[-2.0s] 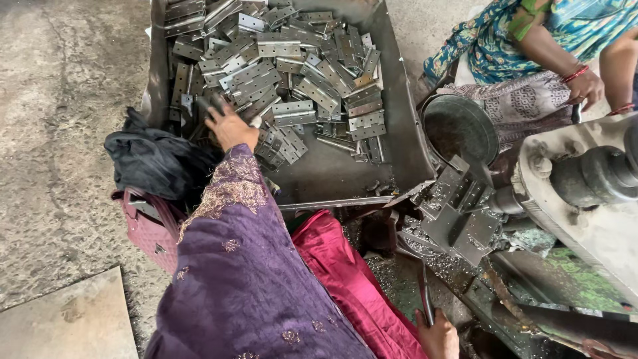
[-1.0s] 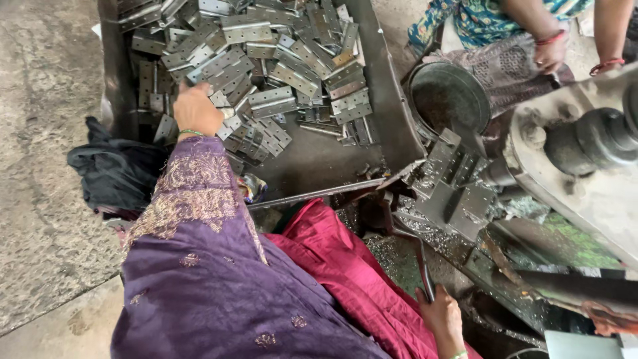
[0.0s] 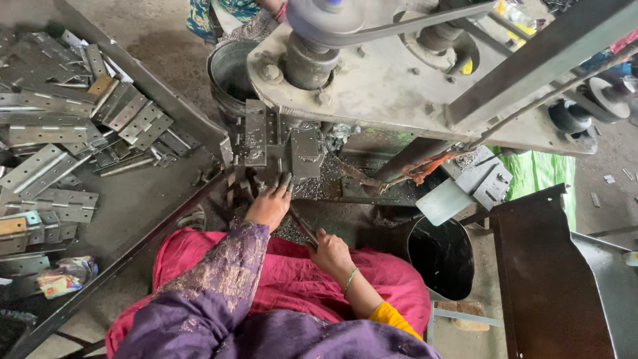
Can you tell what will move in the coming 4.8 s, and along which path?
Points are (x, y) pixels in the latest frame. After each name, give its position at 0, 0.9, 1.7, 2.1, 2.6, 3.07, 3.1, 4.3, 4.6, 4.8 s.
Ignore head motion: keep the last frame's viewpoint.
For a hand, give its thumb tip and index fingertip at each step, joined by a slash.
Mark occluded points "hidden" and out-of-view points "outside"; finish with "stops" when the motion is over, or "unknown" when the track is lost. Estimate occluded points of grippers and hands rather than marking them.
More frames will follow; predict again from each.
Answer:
steel hinge: (278, 166) (263, 154) (263, 143) (262, 145) (261, 132) (263, 129) (263, 129) (271, 175) (264, 190) (271, 165)
left hand: (280, 198)/(287, 182) (279, 179)/(283, 181) (273, 173)/(275, 173) (270, 176)/(277, 170) (271, 157)/(273, 159) (273, 150)/(276, 153) (274, 152)/(277, 152) (266, 178)/(260, 170) (271, 183)/(267, 171) (277, 188)/(268, 173)
right hand: (307, 245)/(319, 237) (308, 246)/(318, 240) (314, 251)/(320, 244) (313, 253)/(318, 247) (315, 252)/(318, 244) (313, 252)/(318, 244) (314, 250)/(319, 241) (318, 247)/(319, 237) stops

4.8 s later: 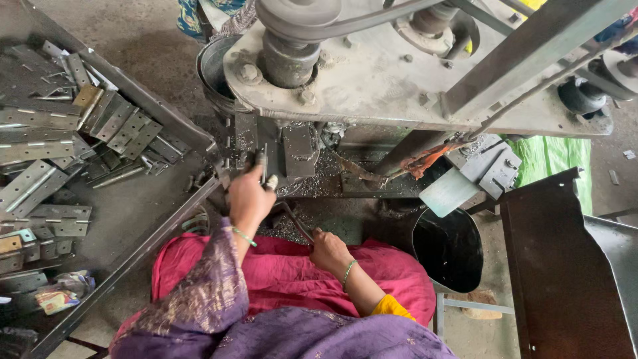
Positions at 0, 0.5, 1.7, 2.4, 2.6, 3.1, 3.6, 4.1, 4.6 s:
steel hinge: (263, 168) (265, 169) (258, 146) (256, 137) (255, 137) (251, 135) (63, 200) hidden hidden
left hand: (270, 191)/(260, 175) (272, 193)/(271, 180) (267, 172)/(266, 174) (264, 161)/(268, 160) (264, 161)/(268, 161) (268, 163)/(273, 160) (118, 213)/(75, 188) (7, 230)/outside (65, 252)/(37, 253)
right hand: (318, 248)/(316, 237) (304, 241)/(317, 235) (314, 253)/(318, 243) stops

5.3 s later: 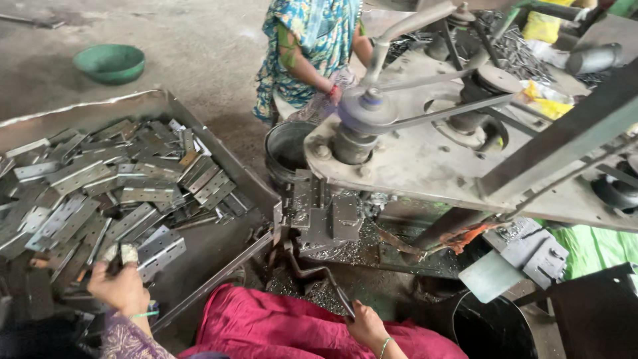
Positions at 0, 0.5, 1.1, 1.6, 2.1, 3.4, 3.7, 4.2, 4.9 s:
steel hinge: (122, 255) (185, 257) (181, 252) (195, 254) (293, 229) (321, 232) (319, 221) (311, 227) (310, 219)
steel hinge: hidden (200, 259) (198, 246) (203, 251) (186, 274) stops
left hand: (133, 251)/(125, 249) (191, 253)/(172, 235) (193, 249)/(174, 244) (195, 258)/(181, 242) (285, 234)/(282, 226) (327, 257)/(330, 244) (325, 259)/(323, 228) (320, 246)/(320, 245) (316, 241)/(319, 239)
right hand: (347, 317)/(354, 308) (345, 317)/(354, 310) (346, 317)/(354, 312) (345, 317)/(353, 309) (346, 317)/(355, 308) (346, 317)/(354, 312) (346, 316)/(353, 311) (345, 303)/(353, 303) (349, 322)/(352, 315)

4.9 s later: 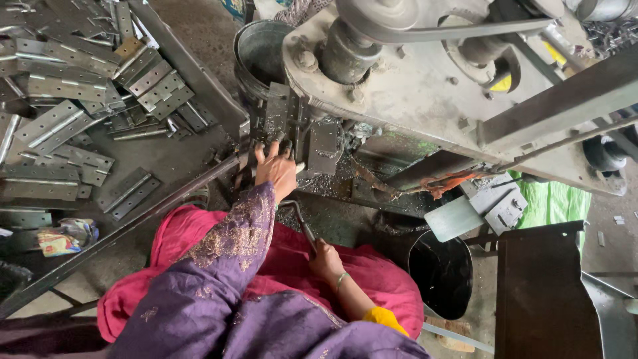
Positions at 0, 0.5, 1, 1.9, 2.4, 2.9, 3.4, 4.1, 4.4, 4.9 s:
bent metal lever handle: (304, 224) (306, 219) (307, 216) (306, 216) (306, 216) (307, 216) (306, 217) (306, 215) stops
steel hinge: (283, 146) (284, 127) (283, 117) (275, 158) (290, 181) (275, 187) (292, 154) (281, 157) (286, 143) (290, 143)
left hand: (288, 171)/(291, 169) (291, 160)/(289, 160) (289, 144)/(289, 148) (275, 186)/(287, 160) (278, 186)/(280, 173) (270, 183)/(274, 175) (297, 182)/(303, 157) (286, 187)/(289, 177) (294, 174)/(290, 174) (295, 171)/(292, 174)
right hand: (314, 253)/(317, 246) (317, 246)/(321, 239) (316, 245)/(323, 237) (319, 246)/(324, 234) (320, 247)/(322, 237) (321, 248)/(323, 235) (316, 244)/(322, 234) (312, 238)/(322, 236) (313, 229)/(327, 227) (315, 233)/(327, 230)

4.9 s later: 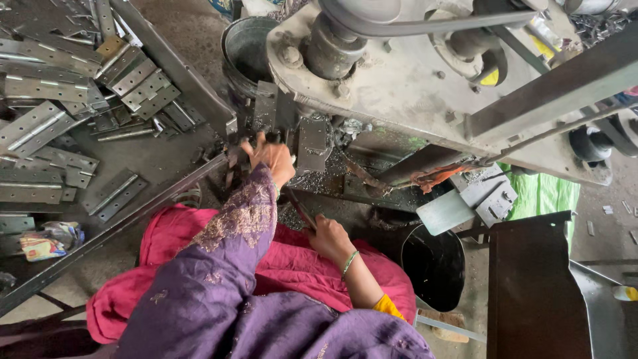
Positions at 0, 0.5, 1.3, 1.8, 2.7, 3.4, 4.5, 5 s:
bent metal lever handle: (299, 209) (299, 208) (296, 223) (297, 220) (297, 214) (296, 222) stops
steel hinge: (278, 141) (277, 137) (272, 130) (276, 122) (277, 116) (192, 150) hidden hidden
steel hinge: hidden hidden hidden hidden hidden hidden (6, 182) (85, 186)
left hand: (284, 169)/(281, 172) (278, 166)/(276, 166) (276, 164)/(282, 152) (280, 142)/(283, 141) (283, 136)/(290, 134) (208, 175)/(206, 149) (43, 184)/(14, 195) (82, 191)/(56, 184)
right hand: (306, 230)/(318, 227) (305, 230)/(318, 224) (307, 254)/(312, 242) (307, 247)/(312, 243) (311, 241)/(316, 234) (299, 247)/(309, 239) (303, 244)/(313, 242) (303, 244)/(313, 242)

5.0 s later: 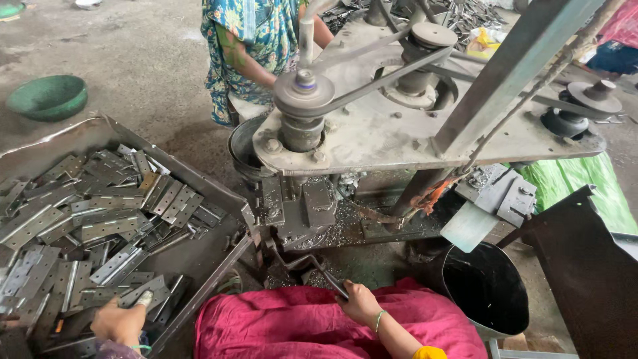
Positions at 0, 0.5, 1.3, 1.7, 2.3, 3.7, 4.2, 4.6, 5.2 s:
steel hinge: (144, 296) (251, 244) (296, 237) (297, 217) (296, 226) (286, 223) (284, 223) (281, 215) (280, 212)
left hand: (142, 301)/(123, 300) (247, 247)/(242, 238) (305, 245)/(313, 234) (303, 225)/(313, 207) (301, 244)/(311, 230) (295, 249)/(295, 232) (297, 244)/(306, 238) (293, 239)/(296, 244) (292, 236)/(292, 210)
right hand: (337, 297)/(346, 293) (338, 296)/(344, 289) (340, 298)/(346, 293) (339, 297)/(346, 292) (337, 298)/(345, 293) (342, 287)/(344, 275) (339, 283)/(342, 272) (341, 283)/(346, 277) (344, 296)/(350, 298)

